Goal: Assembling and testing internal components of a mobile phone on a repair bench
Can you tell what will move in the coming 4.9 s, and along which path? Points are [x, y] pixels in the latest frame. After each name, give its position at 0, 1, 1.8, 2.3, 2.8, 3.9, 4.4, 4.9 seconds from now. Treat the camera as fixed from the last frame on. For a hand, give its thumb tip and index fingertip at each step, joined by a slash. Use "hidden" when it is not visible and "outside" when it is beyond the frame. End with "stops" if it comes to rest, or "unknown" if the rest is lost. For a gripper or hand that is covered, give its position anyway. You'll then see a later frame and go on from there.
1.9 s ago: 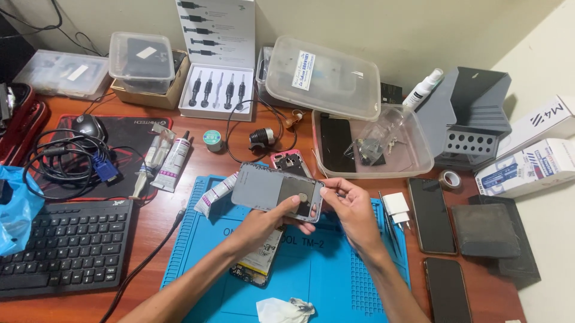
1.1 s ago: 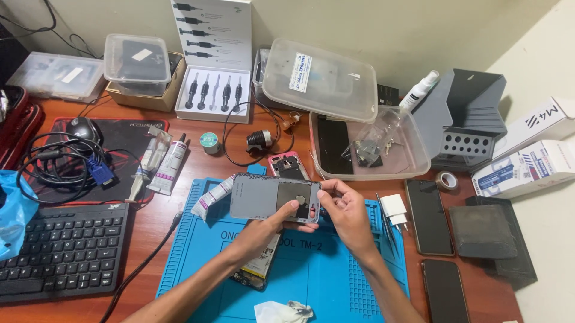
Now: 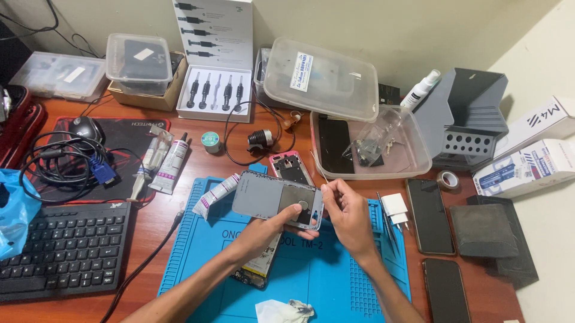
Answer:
grey phone back cover: [278, 199] [268, 192] [268, 190] [270, 194] [270, 192] [271, 195] [273, 194] [277, 197]
left hand: [317, 203]/[319, 209] [300, 192]/[315, 214] [301, 184]/[305, 210] [316, 198]/[303, 214] [301, 201]/[302, 199] [303, 209]/[305, 201] [299, 210]/[303, 199] [299, 213]/[309, 210]
right hand: [321, 188]/[316, 202] [312, 196]/[311, 194] [315, 191]/[310, 179] [309, 200]/[307, 203] [307, 196]/[303, 200] [310, 201]/[307, 207] [308, 202]/[304, 205] [304, 201]/[311, 216]

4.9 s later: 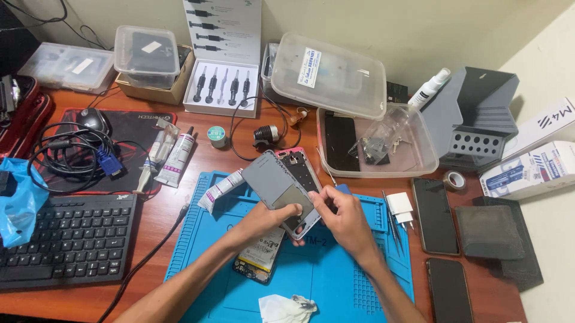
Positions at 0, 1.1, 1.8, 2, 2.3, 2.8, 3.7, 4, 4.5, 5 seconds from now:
grey phone back cover: [282, 194] [268, 182] [274, 185] [276, 190] [275, 190] [275, 191] [292, 204] [296, 210] [301, 218] [298, 214]
left hand: [304, 210]/[314, 207] [294, 192]/[296, 199] [308, 202]/[307, 197] [306, 205]/[309, 202] [306, 204]/[311, 202] [307, 203]/[310, 206] [311, 204]/[309, 191] [306, 200]/[305, 189] [307, 208]/[308, 197] [307, 203]/[303, 188]
right hand: [310, 198]/[316, 213] [319, 194]/[321, 206] [314, 205]/[310, 195] [314, 202]/[312, 198] [313, 203]/[311, 198] [312, 202]/[311, 201] [311, 204]/[306, 193] [306, 202]/[302, 196] [309, 195]/[307, 210] [309, 204]/[300, 200]

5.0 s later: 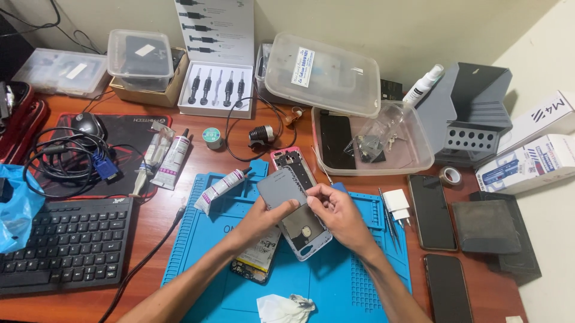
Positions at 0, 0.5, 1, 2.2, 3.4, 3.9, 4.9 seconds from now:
left hand: [303, 202]/[299, 187] [303, 204]/[299, 186] [309, 207]/[302, 184] [300, 199]/[295, 182] [300, 200]/[306, 196] [305, 200]/[306, 208] [305, 199]/[307, 206]
right hand: [305, 203]/[296, 199] [302, 199]/[295, 202] [302, 194]/[298, 207] [319, 189]/[305, 188] [303, 198]/[299, 199] [302, 193]/[299, 201] [303, 193]/[297, 203]

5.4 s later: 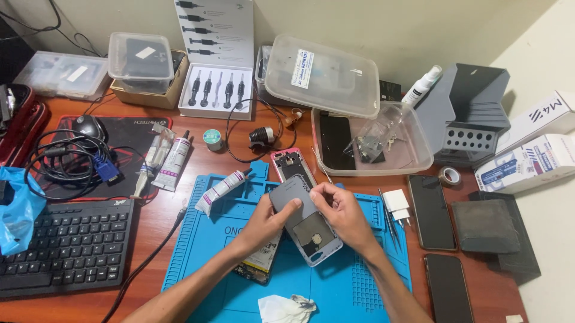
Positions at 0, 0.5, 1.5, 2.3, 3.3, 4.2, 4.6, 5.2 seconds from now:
grey phone back cover: [305, 219] [304, 220] [307, 224] [310, 228] [305, 227] [295, 233] [290, 220] [295, 232]
left hand: [306, 199]/[305, 212] [304, 200]/[309, 201] [307, 206]/[309, 213] [313, 211]/[312, 219] [314, 204]/[308, 205] [299, 212]/[302, 222] [305, 195]/[294, 192] [300, 214]/[301, 223]
right hand: [304, 194]/[300, 205] [321, 183]/[305, 188] [303, 193]/[299, 201] [305, 191]/[304, 208] [308, 200]/[297, 199] [309, 201]/[314, 208] [313, 195]/[316, 197] [309, 192]/[308, 200]

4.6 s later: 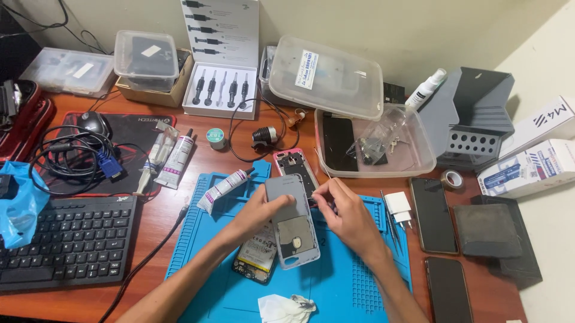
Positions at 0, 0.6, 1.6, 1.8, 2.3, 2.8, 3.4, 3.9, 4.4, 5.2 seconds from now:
grey phone back cover: [292, 221] [297, 233] [288, 216] [287, 216] [310, 236] [307, 234] [304, 234] [307, 244] [297, 238] [293, 250]
left hand: [307, 196]/[295, 193] [302, 214]/[303, 224] [294, 192]/[284, 182] [296, 183]/[285, 181] [311, 206]/[315, 203] [307, 206]/[314, 201] [308, 207]/[314, 205] [311, 216]/[316, 224] [306, 209]/[311, 212] [306, 221]/[312, 224]
right hand: [314, 196]/[317, 198] [311, 193]/[310, 201] [309, 213]/[311, 207] [321, 197]/[307, 194] [308, 192]/[303, 203] [309, 197]/[304, 199] [307, 196]/[301, 199] [309, 188]/[319, 217] [308, 198]/[304, 189] [313, 187]/[314, 209]

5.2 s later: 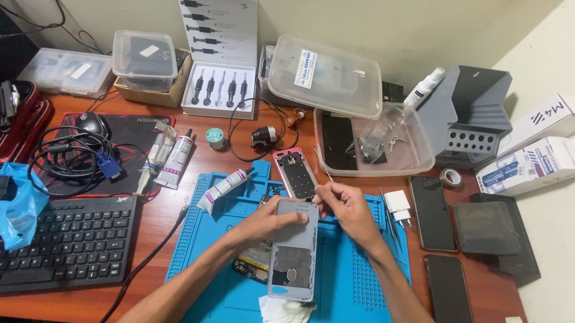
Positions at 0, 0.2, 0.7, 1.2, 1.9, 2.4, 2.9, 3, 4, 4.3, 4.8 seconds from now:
grey phone back cover: [294, 249] [292, 243] [282, 231] [281, 230] [285, 238] [287, 241] [285, 229] [286, 230] [292, 240] [291, 223] [286, 184]
left hand: [306, 220]/[313, 223] [305, 211]/[308, 221] [311, 202]/[308, 215] [310, 204]/[306, 217] [312, 214]/[306, 227] [312, 216]/[306, 228] [308, 199]/[303, 211] [308, 199]/[303, 212] [316, 217]/[312, 226] [304, 190]/[304, 202] [257, 160]/[268, 149]
right hand: [313, 186]/[314, 208] [319, 195]/[310, 188] [312, 199]/[310, 199] [310, 200]/[306, 201] [303, 201]/[312, 214] [303, 190]/[318, 219] [313, 198]/[310, 192] [314, 197]/[311, 193] [314, 184]/[314, 203] [313, 193]/[310, 189] [319, 195]/[311, 181]

